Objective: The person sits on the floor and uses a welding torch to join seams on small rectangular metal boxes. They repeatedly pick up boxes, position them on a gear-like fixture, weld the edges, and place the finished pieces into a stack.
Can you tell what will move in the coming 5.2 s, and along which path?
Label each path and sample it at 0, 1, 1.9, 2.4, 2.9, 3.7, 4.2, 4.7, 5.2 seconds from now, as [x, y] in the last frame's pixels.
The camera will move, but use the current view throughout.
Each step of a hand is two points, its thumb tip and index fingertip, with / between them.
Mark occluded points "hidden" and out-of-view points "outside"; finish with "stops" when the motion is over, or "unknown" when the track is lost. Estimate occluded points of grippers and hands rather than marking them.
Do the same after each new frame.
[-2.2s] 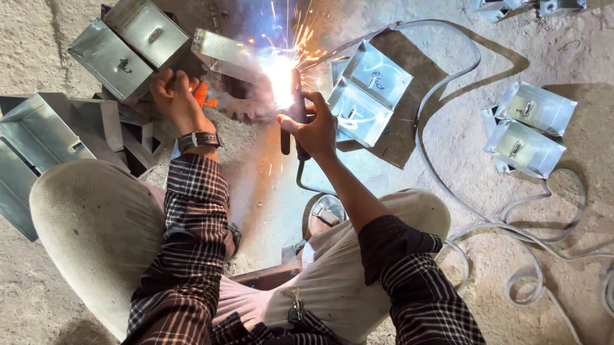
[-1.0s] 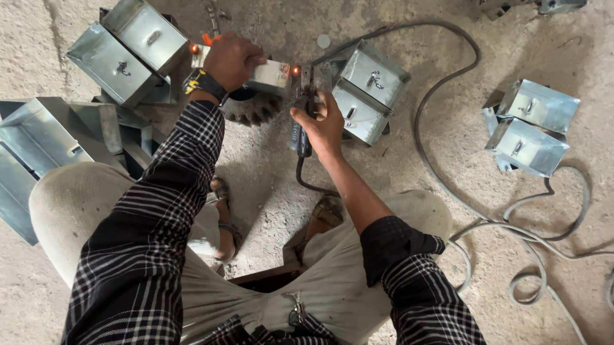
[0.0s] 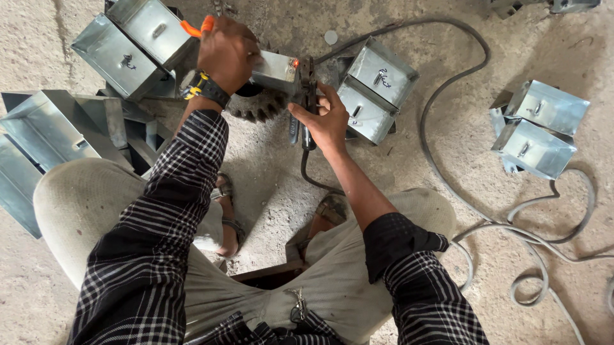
black welding electrode holder: [306, 102] [329, 93] [487, 122] [539, 134] [502, 132] [411, 90] [423, 96] [455, 95] [417, 111]
small rectangular metal box: [251, 66] [248, 64] [269, 65] [372, 70] [356, 68] stops
orange-handled pliers: [199, 27] [151, 1] [222, 25] [368, 67] [315, 45] [161, 291] [187, 271] [225, 242] [285, 196]
thin welding rod: hidden hidden hidden hidden hidden hidden [169, 313] [125, 289] [171, 227]
left hand: [256, 53]/[255, 48] [227, 5]/outside [268, 81]/[270, 57] [383, 92]/[380, 95] [359, 92]/[355, 67] [170, 264]/[168, 262] [156, 270]/[157, 269] [131, 275]/[134, 275] [276, 153]/[292, 153]
right hand: [292, 106]/[313, 82] [319, 89]/[335, 71] [516, 110]/[504, 108] [571, 129]/[557, 125] [543, 124]/[517, 121] [425, 71]/[424, 68] [424, 80]/[429, 73] [472, 82]/[450, 85] [395, 115]/[427, 116]

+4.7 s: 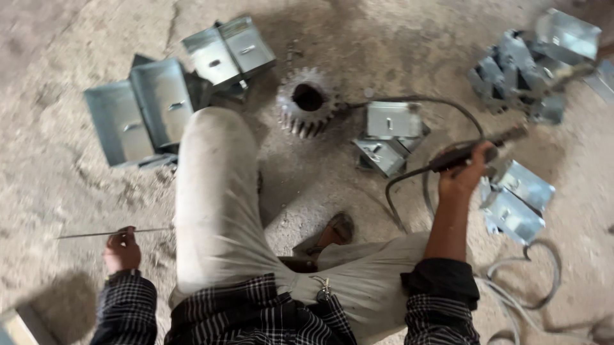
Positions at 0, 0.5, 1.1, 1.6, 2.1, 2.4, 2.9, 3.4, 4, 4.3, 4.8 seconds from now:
black welding electrode holder: [472, 153] [456, 141] [433, 133] [439, 138] [436, 136] [451, 140] [381, 172] [429, 147] [381, 138] [380, 138] [406, 141]
orange-handled pliers: [247, 213] [332, 178] [339, 45] [344, 52] [344, 54] [321, 21] [303, 10] hidden hidden hidden hidden
thin welding rod: [117, 233] [214, 176] [382, 78] [366, 83] [358, 89] [383, 71] [377, 67] [422, 100] [371, 108] [370, 107] [396, 108]
left hand: [130, 221]/[130, 224] [342, 137]/[349, 145] [379, 76]/[375, 73] [381, 92]/[374, 84] [370, 96]/[368, 92] [364, 59]/[347, 59] [357, 39]/[344, 43] [297, 1]/outside [295, 4]/outside [296, 4]/outside outside
right hand: [488, 146]/[469, 146] [440, 139]/[462, 148] [420, 137]/[435, 137] [424, 135]/[430, 139] [418, 140]/[424, 143] [434, 142]/[439, 142] [362, 170]/[366, 163] [403, 146]/[429, 145] [365, 149]/[390, 142] [365, 149]/[390, 142] [386, 143]/[404, 146]

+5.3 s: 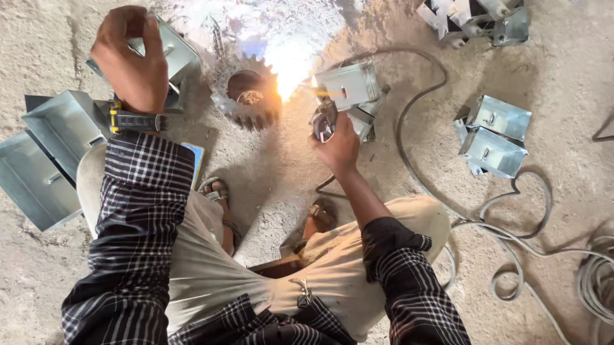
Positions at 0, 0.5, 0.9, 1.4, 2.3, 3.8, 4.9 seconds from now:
black welding electrode holder: [325, 115] [324, 114] [323, 115] [349, 111] [327, 118] [326, 110] [343, 120]
thin welding rod: [305, 87] [304, 86] [300, 87] [324, 84] hidden [315, 84] [257, 55]
left hand: [144, 24]/[145, 16] [145, 27]/[146, 20] [143, 28]/[145, 19] [142, 27]/[145, 19] [143, 25]/[148, 20] [141, 24]/[145, 26] [279, 58]/[300, 58]
right hand: [313, 133]/[335, 118] [312, 133]/[334, 116] [312, 133]/[334, 118] [330, 119]/[349, 111] [317, 122]/[330, 113] [316, 123]/[331, 115] [323, 131]/[341, 119]

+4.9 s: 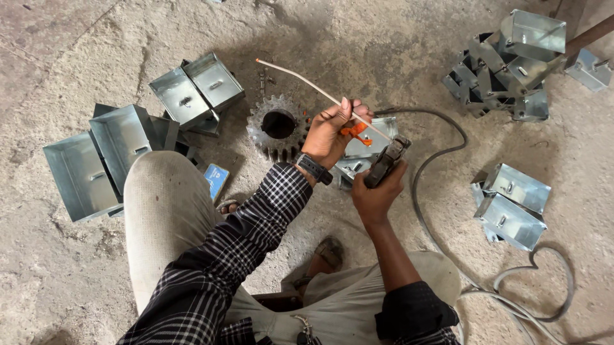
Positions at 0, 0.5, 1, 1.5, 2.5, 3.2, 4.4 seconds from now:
black welding electrode holder: [386, 163] [427, 204] [417, 192] [413, 196] [428, 169] [425, 173] [430, 176]
small rectangular metal box: [214, 80] [214, 80] [216, 79] [234, 74] [280, 91] stops
orange-handled pliers: [356, 132] [238, 104] [222, 103] [221, 95] [220, 77] [206, 59] [210, 53]
thin welding rod: [326, 95] [408, 127] [386, 128] [388, 126] [387, 106] [387, 115] [389, 115]
left hand: [345, 100]/[360, 104] [261, 67]/[257, 72] [256, 83]/[242, 89] [231, 55]/[229, 60] [241, 64]/[224, 70] [187, 25]/[180, 18] [192, 19]/[191, 15]
right hand: [366, 169]/[385, 161] [400, 198]/[438, 196] [393, 188]/[418, 183] [393, 188]/[416, 188] [411, 167]/[446, 156] [408, 171]/[442, 160] [411, 175]/[448, 161]

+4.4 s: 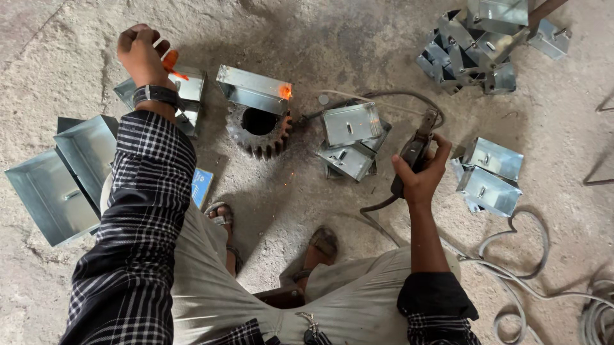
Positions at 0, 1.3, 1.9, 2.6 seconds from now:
black welding electrode holder: [414, 153] [413, 151] [413, 151] [431, 153]
orange-handled pliers: [173, 64] [170, 64] [176, 66] [248, 103]
thin welding rod: [365, 99] [366, 99] [360, 101] [375, 89]
left hand: [146, 32]/[144, 28] [142, 32]/[140, 30] [152, 35]/[150, 33] [238, 76]/[225, 75]
right hand: [396, 155]/[429, 135] [394, 156]/[427, 136] [394, 157]/[424, 139] [412, 156]/[448, 135]

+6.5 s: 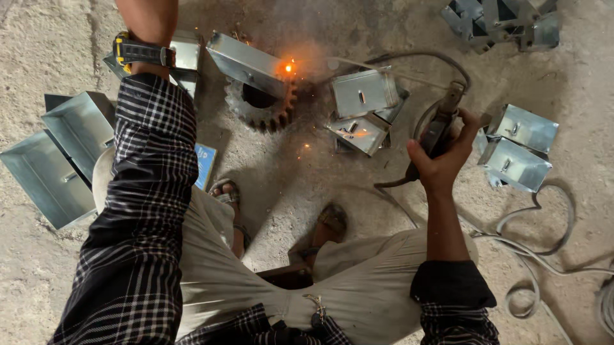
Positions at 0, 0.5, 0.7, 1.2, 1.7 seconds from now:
black welding electrode holder: [436, 130] [432, 129] [432, 129] [455, 129] [454, 128]
small rectangular metal box: [248, 65] [248, 65] [248, 65] [255, 66] [240, 79]
orange-handled pliers: hidden hidden hidden [210, 26] [225, 71]
thin welding rod: [384, 71] [380, 73] [374, 72] [393, 53] [391, 58]
right hand: [411, 139]/[454, 113] [408, 140]/[448, 114] [408, 140]/[444, 117] [428, 138]/[476, 115] [428, 137]/[474, 113]

